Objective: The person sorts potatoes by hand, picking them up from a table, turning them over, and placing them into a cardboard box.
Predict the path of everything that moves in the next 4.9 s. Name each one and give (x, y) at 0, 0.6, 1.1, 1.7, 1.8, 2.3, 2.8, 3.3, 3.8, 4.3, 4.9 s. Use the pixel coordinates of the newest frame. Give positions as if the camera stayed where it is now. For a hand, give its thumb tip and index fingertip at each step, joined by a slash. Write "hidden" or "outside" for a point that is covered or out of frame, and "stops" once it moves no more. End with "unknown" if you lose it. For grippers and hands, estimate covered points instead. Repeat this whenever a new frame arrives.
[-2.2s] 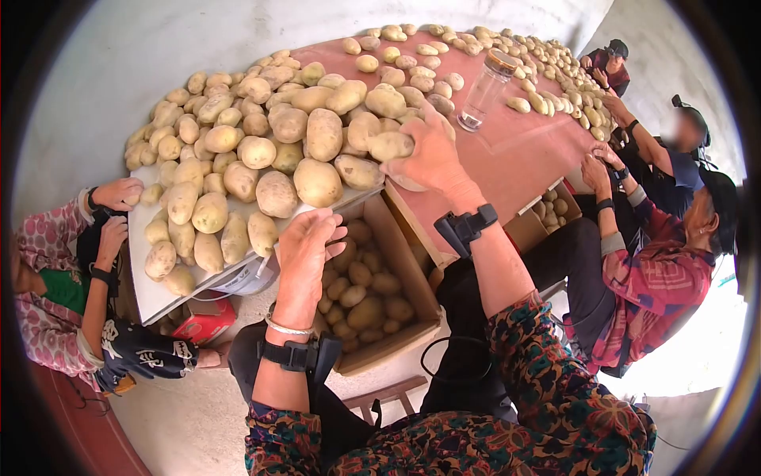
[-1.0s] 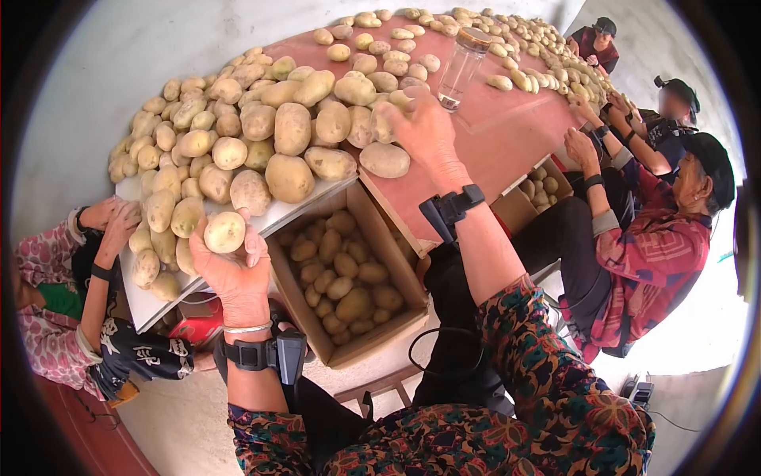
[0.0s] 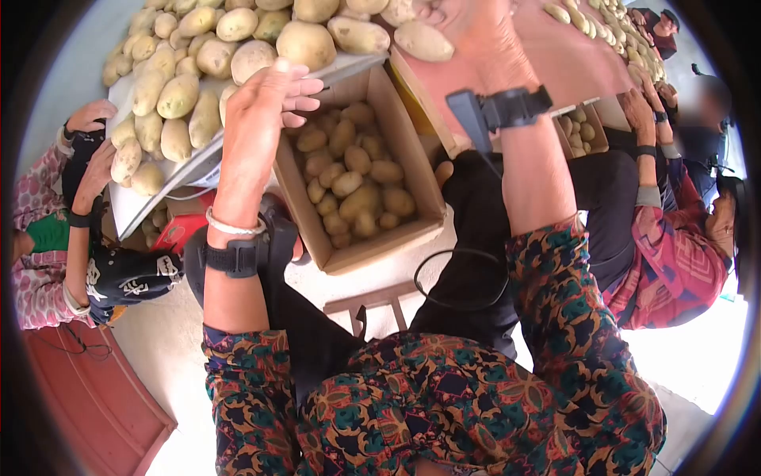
round potato with brown patches: (358, 26) (223, 106) (212, 108) (294, 126) (317, 137) hidden hidden hidden hidden hidden hidden
smooth oblong tan potato: hidden outside outside outside outside (348, 20) (308, 52) (291, 90) (277, 86) hidden hidden
large oblong speckled potato: (315, 5) (315, 5) (315, 5) (315, 5) (315, 5) (315, 5) (315, 5) (315, 5) outside hidden hidden
left hand: (294, 67)/(310, 81) (189, 80)/(228, 77) (182, 86)/(212, 83) (300, 78)/(308, 102) (340, 114)/(321, 126) (330, 112)/(325, 109) (245, 38)/(300, 47) (268, 53)/(304, 75) (255, 53)/(290, 71) unknown
right hand: outside outside outside outside outside outside (308, 21)/(301, 31) outside outside unknown

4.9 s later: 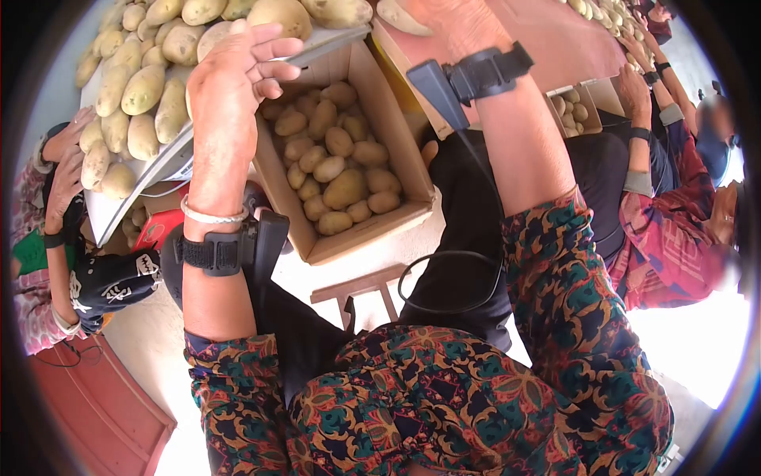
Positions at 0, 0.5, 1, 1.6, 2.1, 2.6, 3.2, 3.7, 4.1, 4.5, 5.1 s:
large oblong speckled potato: hidden (250, 91) (242, 93) (228, 40) (216, 42) (207, 49) (199, 56) (267, 73) (265, 76) (235, 76) (357, 97)
left hand: (247, 28)/(280, 33) (190, 52)/(241, 50) (161, 71)/(211, 68) (105, 99)/(169, 64) (100, 111)/(155, 75) (77, 131)/(145, 67) (73, 131)/(130, 88) (158, 38)/(228, 36) (160, 37)/(227, 36) (155, 45)/(205, 36) (355, 78)/(337, 86)
right hand: outside (258, 39)/(274, 26) outside outside outside outside outside outside outside unknown

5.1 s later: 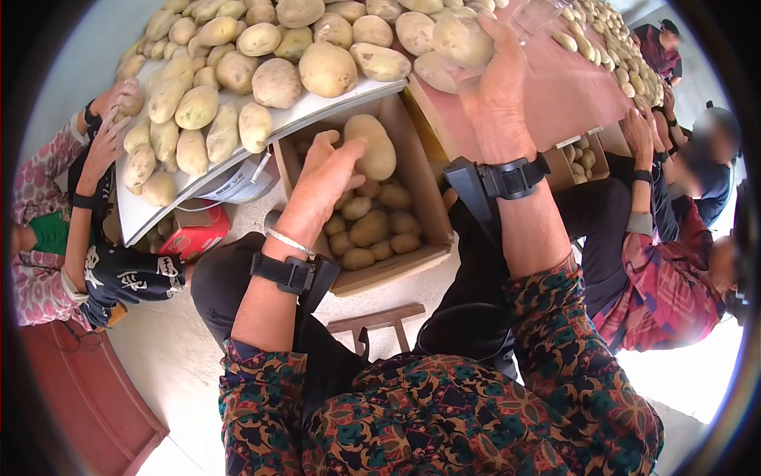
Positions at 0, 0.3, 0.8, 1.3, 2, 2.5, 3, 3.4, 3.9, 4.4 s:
yellowish oblong potato: (461, 42) (425, 73) (334, 142) (282, 126) (277, 113) (275, 107) (227, 160) (183, 233) (188, 221) (190, 213)
large dusty tan potato: (300, 10) (300, 10) (300, 10) (300, 11) (339, 6) (406, 76) (381, 69) (383, 67) (378, 65) (388, 62)
left hand: (365, 134)/(352, 138) (332, 93)/(354, 103) (309, 102)/(344, 120) (244, 100)/(278, 105) (243, 86)/(278, 93) (229, 86)/(276, 85) (192, 138)/(235, 150) (137, 241)/(171, 206) (132, 235)/(176, 205) (138, 227)/(184, 199)
right hand: (487, 18)/(465, 10) (454, 27)/(434, 19) (366, 56)/(372, 42) (300, 23)/(286, 7) outside (418, 52)/(392, 52) (389, 51)/(371, 51) (392, 48)/(374, 49) (391, 45)/(373, 46) (402, 44)/(384, 45)

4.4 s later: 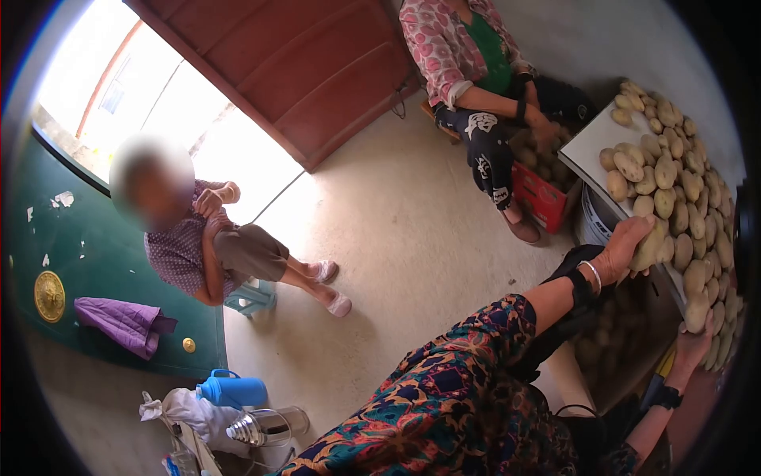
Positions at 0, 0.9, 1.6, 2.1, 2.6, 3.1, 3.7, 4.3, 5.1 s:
yellowish oblong potato: (649, 244) (628, 336) hidden hidden hidden hidden hidden hidden hidden
large dusty tan potato: (697, 312) (714, 339) (705, 326) (667, 313) (674, 287) (670, 295) (657, 315) hidden hidden
small pale oval potato: (692, 221) (692, 221) (692, 221) (692, 221) (693, 217) (715, 270) (705, 333) (654, 336) hidden
left hand: (650, 215)/(654, 237) (641, 322)/(635, 328) (675, 280)/(670, 296) (669, 288)/(668, 314) (669, 265)/(673, 281) (672, 273)/(669, 283) (659, 300)/(650, 303) (665, 273)/(663, 278) (662, 256)/(664, 263)

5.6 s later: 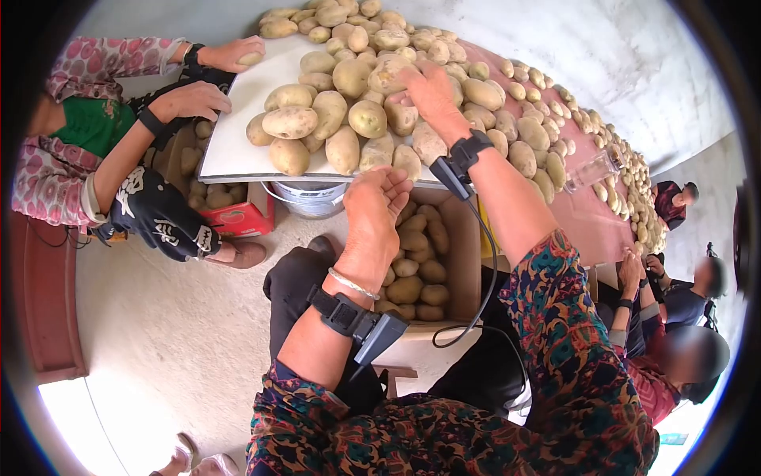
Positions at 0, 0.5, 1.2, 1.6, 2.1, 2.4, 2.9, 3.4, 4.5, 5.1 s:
greenish-yellow potato with a dark spot: (367, 118) (364, 115) (412, 130) (408, 204) (390, 188) (401, 195) (451, 231) (434, 220) hidden hidden
small blotchy potato: hidden hidden (440, 100) (487, 179) (475, 258) (464, 271) hidden hidden hidden hidden
long mottled pale potato: (376, 154) (376, 154) (376, 154) (376, 154) (376, 154) (376, 154) (376, 154) (376, 154) (377, 153) (395, 182)
slim yellowish potato: (407, 162) (407, 162) (407, 162) (407, 162) (407, 162) (407, 162) (407, 162) (407, 162) (404, 156) (423, 179)
left hand: (379, 169)/(389, 167) (381, 168)/(390, 165) (364, 155)/(391, 161) (405, 170)/(420, 174) (392, 156)/(409, 160) (405, 160)/(417, 164) (426, 159)/(444, 172) (385, 169)/(398, 175) (366, 174)/(371, 173) (373, 156)/(400, 155)
right hand: (401, 71)/(400, 73) (369, 134)/(357, 92) (413, 156)/(424, 112) (497, 187)/(491, 171) (481, 245)/(477, 237) (490, 219)/(475, 218) (462, 217)/(441, 224) (433, 217)/(442, 206) (393, 175)/(381, 138) (423, 198)/(409, 165)

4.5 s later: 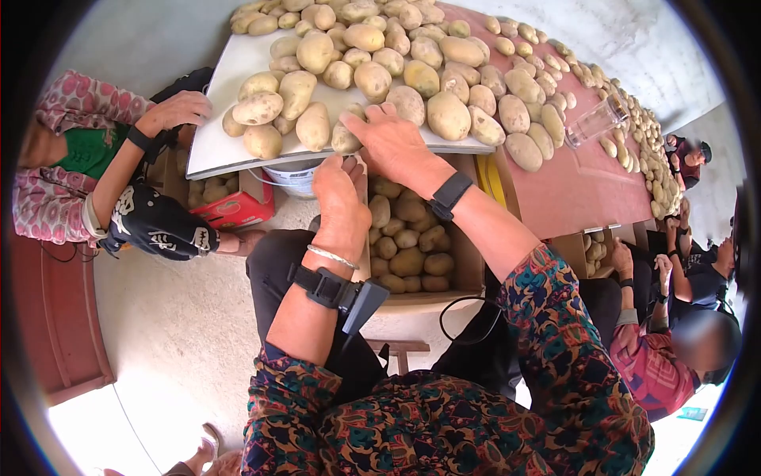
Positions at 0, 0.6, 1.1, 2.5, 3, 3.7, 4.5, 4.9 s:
long mottled pale potato: (347, 130) (362, 158) (378, 162) (319, 152) (337, 166) (323, 157) stops
slim yellowish potato: (377, 129) (393, 150) (408, 152) (402, 206) (387, 201) hidden hidden hidden
left hand: (336, 153)/(344, 151) (334, 134)/(367, 129) (352, 135)/(387, 125) (296, 129)/(316, 126) (321, 140)/(336, 145) (299, 141)/(320, 139) stops
right hand: (367, 149)/(348, 114) (393, 170)/(371, 137) (461, 139)/(446, 111) (403, 202)/(405, 195) (394, 191)/(395, 183) (385, 207)/(384, 200) (390, 204)/(390, 192) (399, 198)/(405, 174)

